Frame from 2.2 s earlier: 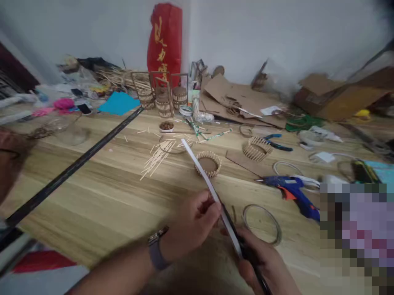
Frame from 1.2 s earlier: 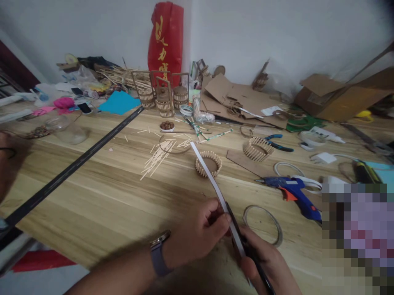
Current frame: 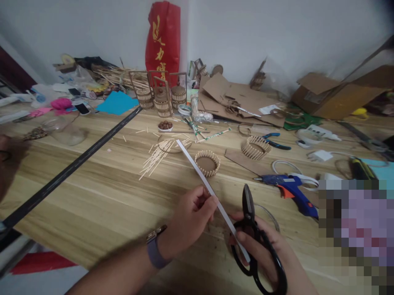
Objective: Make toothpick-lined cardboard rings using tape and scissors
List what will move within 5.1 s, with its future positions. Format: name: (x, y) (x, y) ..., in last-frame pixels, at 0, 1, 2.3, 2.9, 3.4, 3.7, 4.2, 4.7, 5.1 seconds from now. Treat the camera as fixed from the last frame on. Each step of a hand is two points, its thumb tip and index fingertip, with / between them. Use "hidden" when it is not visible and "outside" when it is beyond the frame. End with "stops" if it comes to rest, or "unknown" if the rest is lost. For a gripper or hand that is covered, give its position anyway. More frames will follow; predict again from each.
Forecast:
black-handled scissors: (253, 234) (265, 231) (264, 219) (268, 216) (259, 235) (253, 242) (256, 240) (260, 245) (253, 245)
long tape-covered cardboard strip: (215, 199) (240, 291) (236, 220) (217, 256) (226, 229) (229, 220) (229, 213) (233, 234) (229, 221)
left hand: (218, 196)/(212, 207) (251, 260)/(235, 280) (238, 234)/(232, 213) (239, 242)/(238, 250) (221, 189)/(213, 200) (226, 194)/(218, 201) (224, 192)/(218, 196) (224, 195)/(218, 200) (222, 190)/(217, 195)
right hand: (235, 230)/(230, 221) (246, 229)/(237, 214) (245, 216)/(247, 200) (253, 208)/(254, 196) (245, 243)/(235, 212) (247, 254)/(226, 223) (239, 257)/(230, 224) (248, 263)/(234, 229) (240, 265)/(228, 233)

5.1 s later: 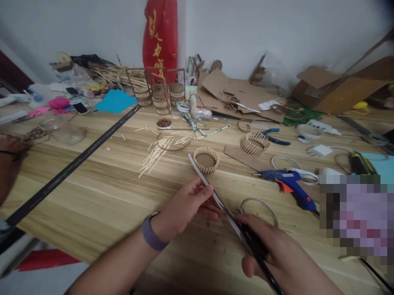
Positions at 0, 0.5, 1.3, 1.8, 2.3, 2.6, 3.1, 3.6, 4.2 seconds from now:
black-handled scissors: (251, 239) (247, 238) (247, 235) (247, 232) stops
left hand: (220, 185)/(216, 191) (220, 185)/(215, 191) (221, 187)/(219, 192) (227, 195)/(222, 198) (227, 196)/(223, 200) (227, 196)/(223, 200) (231, 203)/(224, 206) (232, 202)/(224, 207) (227, 196)/(221, 201)
right hand: (239, 258)/(227, 227) (237, 254)/(225, 226) (237, 243)/(230, 225) (242, 244)/(231, 217) (236, 240)/(231, 222) (236, 238)/(230, 223) (230, 239)/(230, 218) (231, 235)/(231, 224) (230, 239)/(231, 222)

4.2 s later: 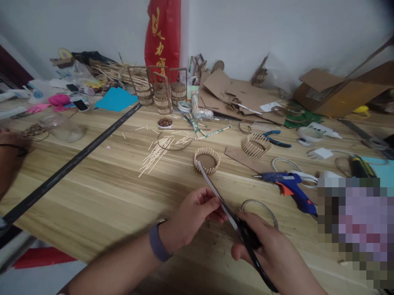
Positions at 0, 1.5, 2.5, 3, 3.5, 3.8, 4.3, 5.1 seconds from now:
long tape-covered cardboard strip: (233, 224) (236, 227) (236, 231) (238, 234) (237, 232) (236, 231) stops
left hand: (228, 198)/(222, 202) (232, 202)/(226, 207) (229, 200)/(221, 206) (233, 205)/(225, 211) (227, 196)/(220, 203) (229, 199)/(222, 204) (230, 201)/(223, 207) (226, 197)/(220, 203)

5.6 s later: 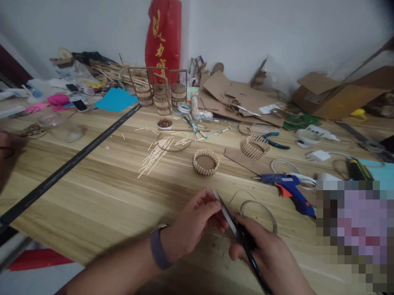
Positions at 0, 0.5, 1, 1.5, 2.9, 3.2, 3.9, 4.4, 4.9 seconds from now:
black-handled scissors: (244, 237) (244, 237) (263, 206) (263, 199) (266, 204) (266, 204) (266, 204) (264, 203) (259, 221)
long tape-covered cardboard strip: (234, 230) (235, 231) (238, 251) (226, 249) (275, 234) (220, 211) (223, 218) (259, 260) (245, 236)
left hand: (227, 202)/(219, 206) (230, 207)/(222, 212) (223, 202)/(218, 206) (216, 186)/(211, 192) (215, 219)/(221, 227) (207, 197)/(206, 205) (222, 220)/(219, 219) (224, 217)/(216, 215) (220, 207)/(214, 207)
right hand: (231, 241)/(227, 223) (229, 237)/(229, 229) (255, 210)/(254, 197) (253, 204)/(248, 202) unknown

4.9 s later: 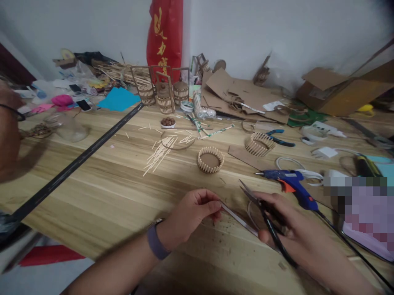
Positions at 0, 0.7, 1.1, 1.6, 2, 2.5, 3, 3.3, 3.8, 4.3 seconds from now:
black-handled scissors: (268, 217) (246, 229) (245, 228) (247, 227) (278, 202) (289, 205) stops
long tape-covered cardboard strip: (254, 232) (220, 202) (219, 201) (218, 200) (260, 244) (292, 248) (228, 225) (232, 222) (232, 224) (231, 221)
left hand: (228, 203)/(220, 204) (225, 199)/(214, 200) (225, 200)/(214, 201) (225, 200)/(214, 202) (224, 200)/(215, 203) (223, 210)/(218, 209) (224, 227)/(225, 227) (230, 228)/(227, 224) (229, 229)/(226, 226) (228, 224)/(224, 223)
right hand: (254, 220)/(249, 195) (231, 239)/(228, 211) (234, 237)/(228, 210) (237, 231)/(229, 210) (271, 205)/(265, 188) (235, 217)/(226, 210) (230, 223)/(233, 240) (233, 221)/(236, 236) (232, 222)/(234, 238) (232, 220)/(233, 226)

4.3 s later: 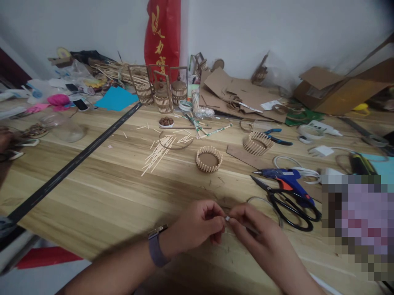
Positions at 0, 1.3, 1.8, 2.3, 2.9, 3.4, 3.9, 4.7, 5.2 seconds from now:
long tape-covered cardboard strip: (229, 220) (291, 246) (291, 246) (234, 215) (266, 189) (276, 190) (255, 196) (279, 192) (293, 182)
white tape backing paper: hidden hidden hidden (241, 217) (295, 183) (345, 171) (386, 160) hidden hidden
left hand: (226, 223)/(222, 222) (221, 225)/(223, 228) (220, 227)/(223, 228) (220, 219)/(220, 221) (212, 202)/(209, 204) (205, 192)/(200, 195) (201, 187)/(193, 192) (197, 181)/(196, 186) (193, 182)/(190, 184)
right hand: (231, 219)/(231, 225) (231, 222)/(227, 225) (232, 220)/(230, 230) (246, 210)/(247, 225) (321, 193)/(323, 200) unknown

